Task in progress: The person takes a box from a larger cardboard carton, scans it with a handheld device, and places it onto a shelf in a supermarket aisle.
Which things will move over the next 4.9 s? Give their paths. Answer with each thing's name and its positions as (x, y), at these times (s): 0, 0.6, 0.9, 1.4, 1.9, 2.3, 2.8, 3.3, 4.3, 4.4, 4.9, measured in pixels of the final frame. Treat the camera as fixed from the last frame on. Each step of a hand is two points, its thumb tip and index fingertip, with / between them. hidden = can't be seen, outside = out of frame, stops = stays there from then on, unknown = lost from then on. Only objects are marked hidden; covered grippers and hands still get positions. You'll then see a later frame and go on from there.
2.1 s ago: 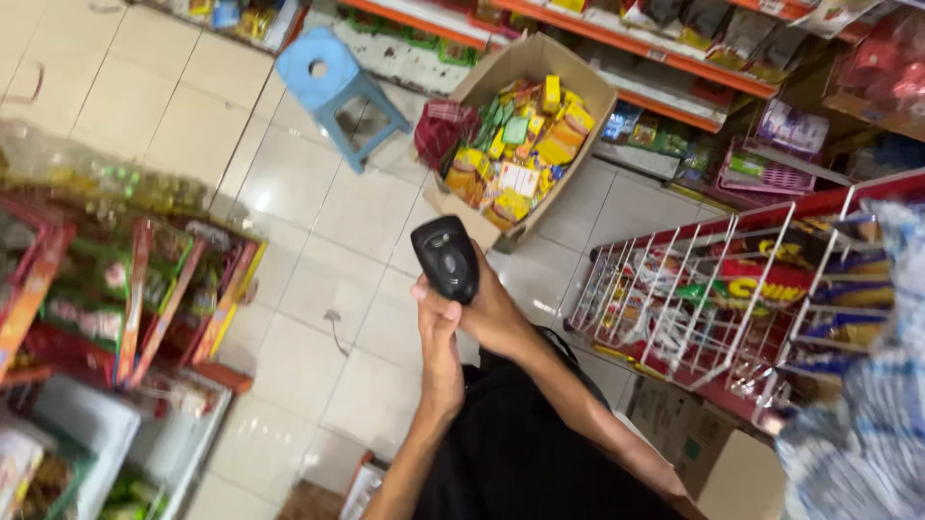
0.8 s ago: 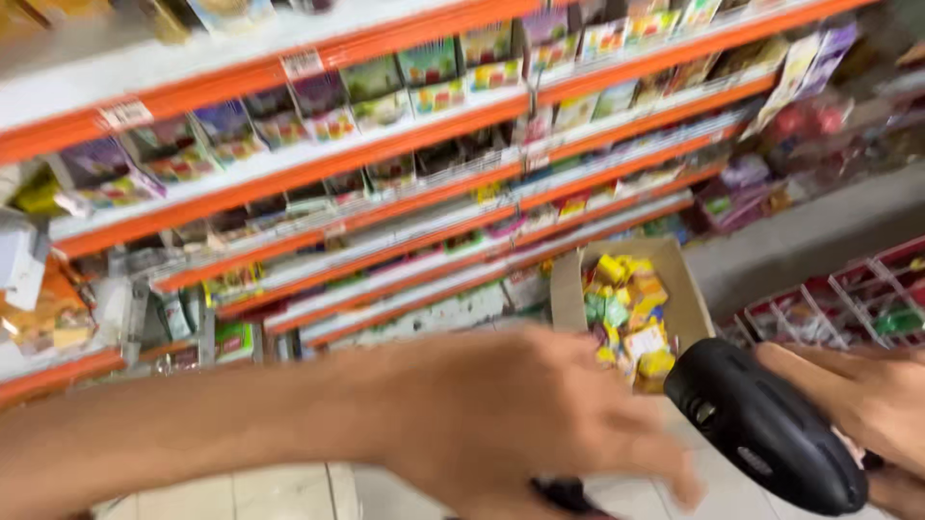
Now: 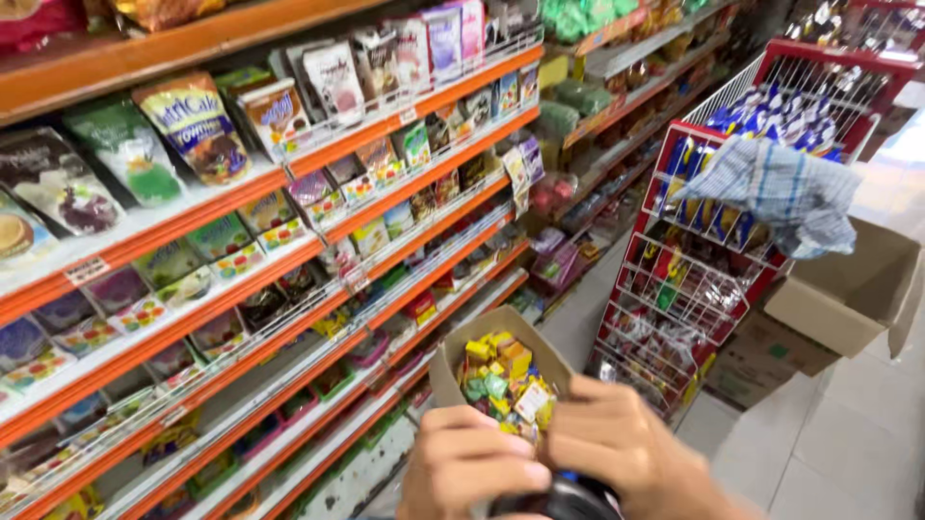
black handheld barcode scanner: (561, 501) (581, 512) (639, 519) (650, 412) (639, 483) (617, 509) outside outside (646, 487) (640, 485) (652, 470)
yellow Maizena cornstarch box: (512, 357) (512, 357) (512, 357) (512, 357) (512, 357) (512, 357) (512, 357) (512, 357) (557, 318) (552, 321) (519, 318)
left hand: (536, 508)/(522, 477) (558, 453)/(545, 461) (576, 468)/(548, 485) (553, 419)/(501, 447) (538, 456)/(521, 469) (574, 435)/(562, 446) (586, 428)/(555, 391) (583, 438)/(550, 399) (563, 393)/(538, 362) (563, 392)/(539, 363) (549, 393)/(533, 362)
right hand: (554, 494)/(557, 461) (553, 481)/(569, 491) (570, 411)/(600, 428) (577, 400)/(605, 407) (626, 511)/(631, 485) outside/(607, 516) outside outside (638, 496)/(653, 484) (633, 503)/(638, 499) (637, 486)/(642, 484)

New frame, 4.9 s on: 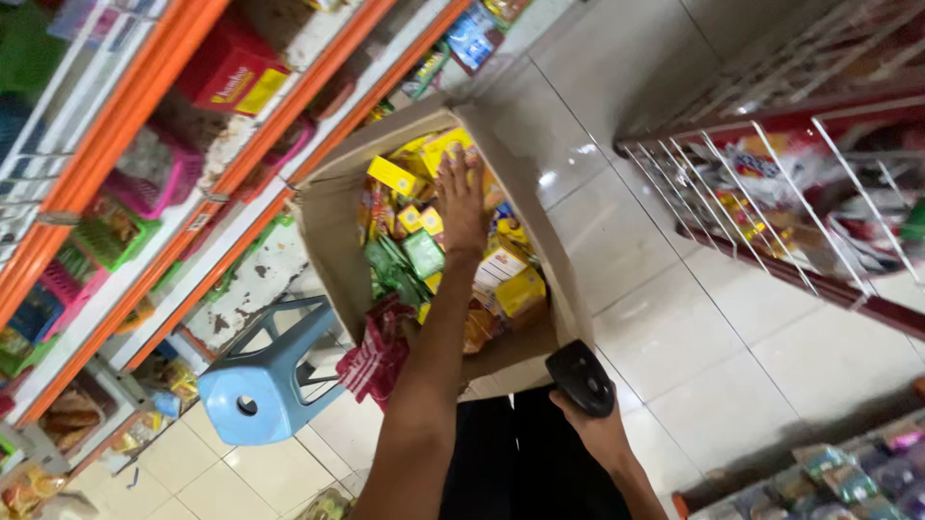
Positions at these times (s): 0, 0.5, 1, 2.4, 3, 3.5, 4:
black handheld barcode scanner: (581, 378) (562, 363) (529, 372) outside outside outside outside
yellow Maizena cornstarch box: (462, 168) (456, 164) (507, 400) outside outside outside outside
left hand: (487, 203)/(476, 152) (488, 230)/(492, 176) (439, 317)/(446, 292) (522, 380)/(539, 369) (524, 366)/(546, 340) (530, 368)/(552, 342) (529, 357)/(551, 336)
right hand: (552, 395)/(560, 387) (533, 378)/(540, 387) (502, 383)/(498, 384) outside outside outside outside

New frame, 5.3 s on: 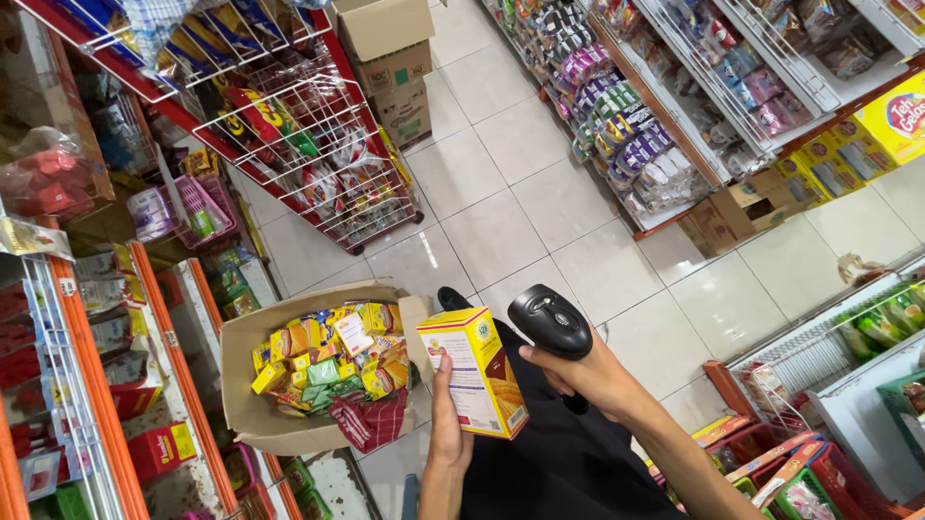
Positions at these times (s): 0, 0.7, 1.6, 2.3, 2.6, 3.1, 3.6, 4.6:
black handheld barcode scanner: (551, 322) (503, 397) (532, 386) outside outside hidden hidden hidden
yellow Maizena cornstarch box: (474, 371) (473, 506) (598, 477) outside outside hidden hidden hidden
left hand: (441, 363)/(465, 348) (461, 498)/(511, 497) outside/(566, 485) outside outside unknown
right hand: (521, 352)/(547, 361) (491, 479)/(451, 408) (556, 434)/(560, 411) outside outside unknown

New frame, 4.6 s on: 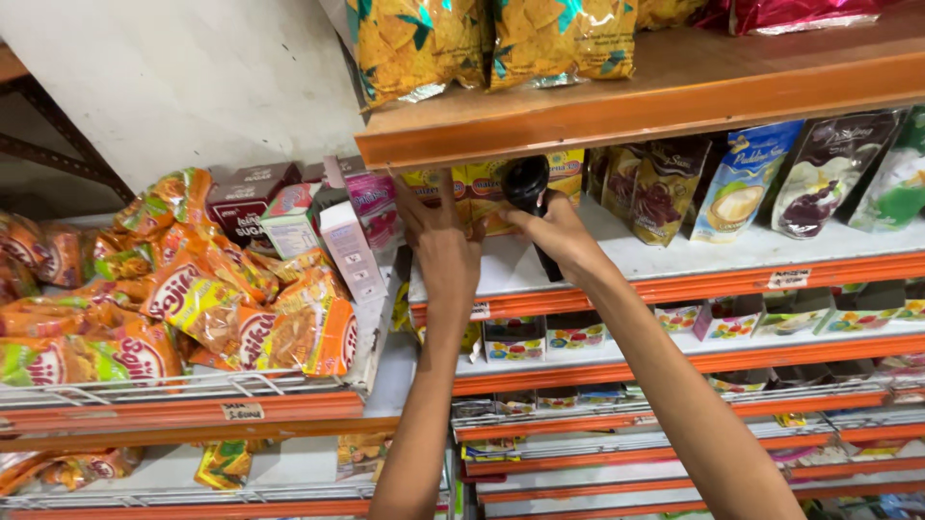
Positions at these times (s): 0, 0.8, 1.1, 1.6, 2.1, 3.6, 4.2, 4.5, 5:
black handheld barcode scanner: (526, 185) (642, 466) outside outside outside outside outside outside outside
yellow Maizena cornstarch box: (487, 195) (503, 178) stops
left hand: (486, 223)/(440, 165) (531, 254)/(532, 239) (734, 500)/(733, 486) outside outside outside (901, 509)/outside outside (856, 511)/(840, 500)
right hand: (507, 214)/(506, 208) (617, 429)/(618, 411) outside outside outside outside outside outside outside

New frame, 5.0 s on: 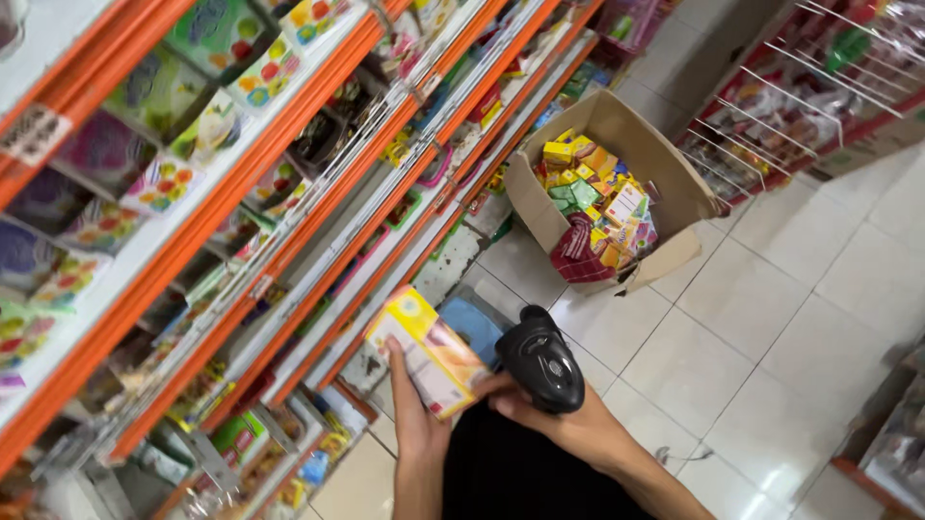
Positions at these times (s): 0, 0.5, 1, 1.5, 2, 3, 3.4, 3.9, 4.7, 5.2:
black handheld barcode scanner: (541, 365) (577, 347) (585, 301) (600, 258) (442, 285) outside outside outside (166, 398) (469, 361)
yellow Maizena cornstarch box: (429, 351) (448, 290) (460, 265) (455, 280) (449, 391) outside outside outside outside hidden
left hand: (392, 344)/(412, 322) (399, 282)/(425, 259) (404, 266)/(425, 240) (434, 283)/(468, 258) (444, 387)/(486, 378) outside outside outside outside (447, 454)/(456, 405)
right hand: (502, 411)/(491, 391) (558, 384)/(589, 403) (576, 342)/(555, 317) (569, 295)/(575, 292) (446, 349)/(408, 317) outside outside outside (108, 393)/(104, 346) (435, 372)/(445, 382)

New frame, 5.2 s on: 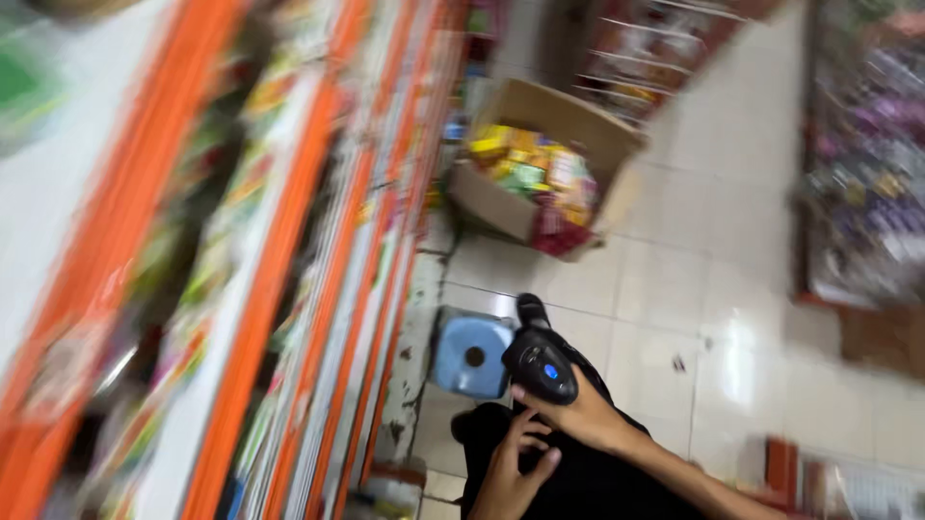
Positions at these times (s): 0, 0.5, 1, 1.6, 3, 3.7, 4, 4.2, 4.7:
black handheld barcode scanner: (542, 365) (670, 187) (658, 230) (668, 234) (722, 268) (804, 262) (792, 342) (782, 401) (831, 471)
yellow Maizena cornstarch box: (580, 212) (580, 212) (580, 212) (571, 212) (674, 262) (688, 282) (663, 343) (633, 381) (621, 440)
left hand: (559, 455)/(538, 408) (601, 213)/(588, 201) (579, 218)/(575, 196) (565, 224)/(567, 193) (662, 262)/(681, 237) (747, 378)/(621, 292) (723, 416)/(602, 347) (705, 446)/(571, 396) (660, 498)/(538, 423)
right hand: (519, 391)/(530, 394) (651, 192)/(654, 197) (642, 231)/(650, 243) (651, 236)/(662, 250) (721, 261)/(698, 265) (741, 321)/(743, 276) (753, 370)/(753, 341) (760, 438)/(776, 430) outside

